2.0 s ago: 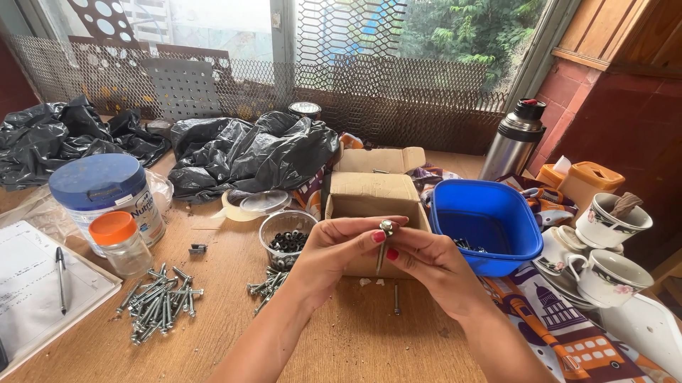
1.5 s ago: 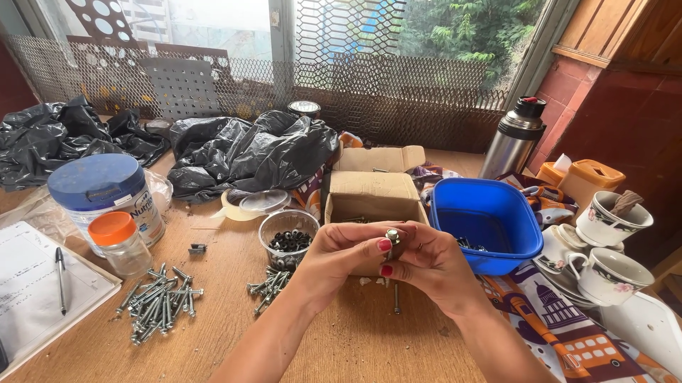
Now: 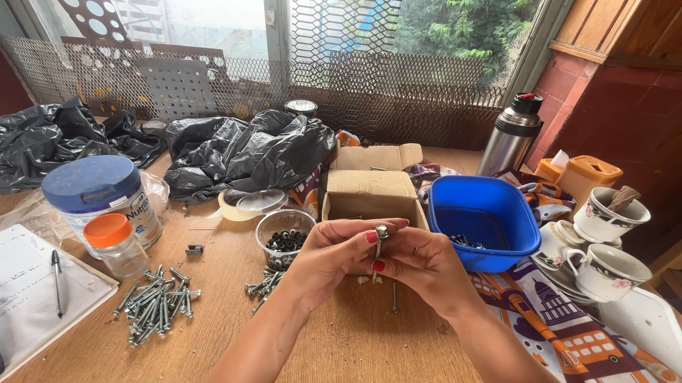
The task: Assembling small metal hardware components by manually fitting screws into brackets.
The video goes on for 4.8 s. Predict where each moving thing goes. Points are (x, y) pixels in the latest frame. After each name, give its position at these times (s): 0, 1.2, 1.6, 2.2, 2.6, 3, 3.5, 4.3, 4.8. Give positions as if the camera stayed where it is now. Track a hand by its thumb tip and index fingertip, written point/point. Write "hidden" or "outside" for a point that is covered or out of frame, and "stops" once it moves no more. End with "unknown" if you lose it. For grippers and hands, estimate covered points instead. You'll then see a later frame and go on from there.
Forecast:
silver screw with black washer: (378, 251) (472, 215) hidden hidden hidden hidden hidden hidden hidden
silver hex-head screw: (394, 297) (392, 288) (392, 287) (399, 249) (413, 233) (420, 234) (426, 231) stops
left hand: (376, 236)/(394, 222) (380, 322)/(388, 327) (383, 313)/(390, 319) (389, 248)/(392, 242) (306, 231)/(307, 228) (291, 247)/(294, 242) (282, 239)/(286, 236) (391, 233)/(393, 212) (384, 234)/(392, 209)
right hand: (375, 267)/(371, 252) (480, 212)/(475, 212) (460, 226)/(456, 226) (404, 258)/(390, 239) (415, 243)/(405, 222) (419, 243)/(410, 223) (419, 242)/(414, 219) (439, 233)/(444, 220) (443, 243)/(461, 231)

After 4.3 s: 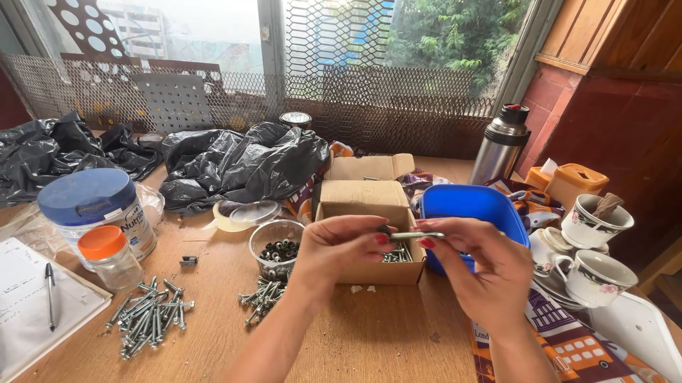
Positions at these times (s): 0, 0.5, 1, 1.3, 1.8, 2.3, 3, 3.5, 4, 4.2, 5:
silver hex-head screw: (417, 235) (414, 237) (405, 235) (401, 232) (399, 233) (398, 236) (396, 233) (394, 233) (392, 233) (398, 241) (394, 238)
small black washer: (385, 231) (378, 229) (372, 233) (372, 233) (374, 235) (375, 237) (372, 234) (372, 233) (371, 233) (378, 241) (375, 238)
left hand: (382, 241)/(384, 220) (375, 242)/(383, 218) (369, 247)/(375, 224) (368, 246)/(376, 224) (369, 247)/(378, 229) (369, 250)/(379, 228) (367, 246)/(374, 225) (368, 246)/(374, 224) (367, 246)/(374, 226) (372, 254)/(382, 233) (370, 251)/(379, 230)
right hand: (428, 240)/(432, 227) (432, 250)/(448, 238) (428, 244)/(412, 215) (434, 239)/(426, 230) (431, 229)/(416, 222) (431, 232)/(423, 248) (423, 240)/(416, 231) (425, 232)/(408, 225) (422, 238)/(416, 235) (430, 226)/(437, 270) (425, 238)/(418, 242)

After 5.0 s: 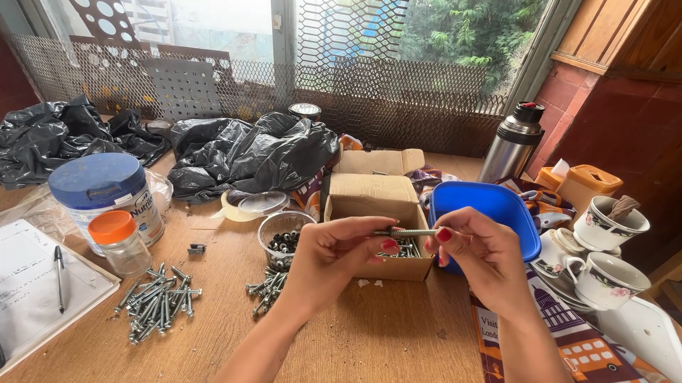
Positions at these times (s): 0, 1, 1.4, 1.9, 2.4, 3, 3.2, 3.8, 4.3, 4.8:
left hand: (385, 245)/(395, 224) (385, 244)/(395, 224) (385, 241)/(394, 220) (385, 243)/(395, 222) (386, 239)/(394, 220) (392, 251)/(398, 227) stops
right hand: (442, 234)/(434, 237) (441, 231)/(432, 239) (438, 230)/(421, 222) (438, 235)/(433, 227) (441, 235)/(431, 221) (443, 228)/(432, 233) (443, 225)/(447, 268) (433, 237)/(426, 225) (438, 232)/(416, 234) (432, 236)/(422, 228)

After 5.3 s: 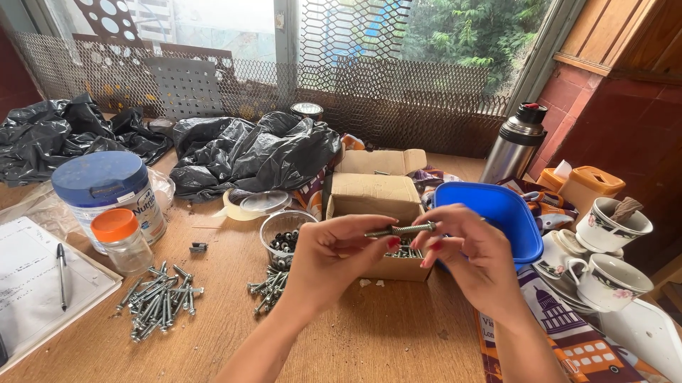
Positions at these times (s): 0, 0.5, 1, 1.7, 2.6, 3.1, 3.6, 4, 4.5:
silver hex-head screw: (401, 231) (402, 237) (401, 234) (408, 248) (409, 251) (401, 240) (412, 253) (415, 242) (401, 234)
small black washer: (392, 231) (395, 237) (395, 233) (407, 248) (408, 251) (398, 240) (412, 253) (412, 249) (397, 239)
left hand: (392, 246)/(394, 225) (395, 253)/(398, 231) (392, 249)/(397, 226) (403, 262)/(407, 242) (404, 267)/(411, 245) (396, 254)/(401, 235) (409, 268)/(415, 251) (411, 267)/(412, 242) (396, 246)/(404, 231)
right hand: (435, 239)/(419, 223) (432, 238)/(422, 237) (417, 245)/(417, 228) (438, 232)/(439, 276) (437, 232)/(451, 280) (425, 247)/(424, 235) (438, 230)/(456, 278) (450, 242)/(428, 260) (394, 259)/(383, 254)

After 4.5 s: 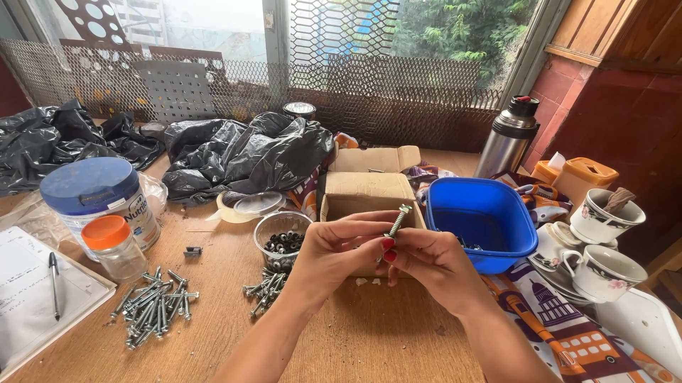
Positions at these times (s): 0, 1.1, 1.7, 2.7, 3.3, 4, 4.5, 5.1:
silver hex-head screw: (392, 232) (392, 241) (389, 241) (389, 245) (388, 245) (384, 248) stops
small black washer: (389, 237) (391, 248) (389, 246) (389, 250) stops
left hand: (388, 244)/(396, 229) (390, 254)/(391, 238) (387, 254)/(390, 240) (387, 257)/(393, 243) (385, 258)/(390, 240) (386, 255)/(391, 240) (387, 261)/(393, 245) (385, 261)/(391, 247)
right hand: (386, 257)/(375, 253) (375, 269)/(377, 259) (386, 260)/(374, 253) (380, 265)/(371, 254) (389, 259)/(371, 248) (371, 275)/(363, 242) (390, 264)/(374, 249) (383, 266)/(366, 252)

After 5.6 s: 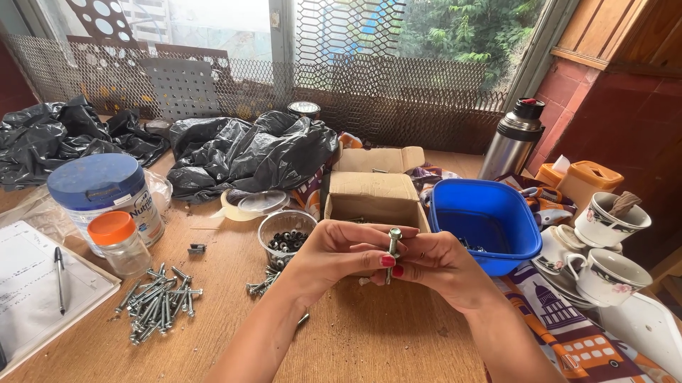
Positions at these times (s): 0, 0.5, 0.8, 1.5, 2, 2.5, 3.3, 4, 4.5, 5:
right hand: (390, 270)/(380, 260) (379, 276)/(368, 244) (389, 268)/(372, 261) (377, 276)/(374, 261) (375, 277)/(374, 264) (374, 280)/(364, 243) (372, 281)/(381, 263) (379, 278)/(380, 266) (382, 271)/(370, 266) (374, 279)/(374, 266)

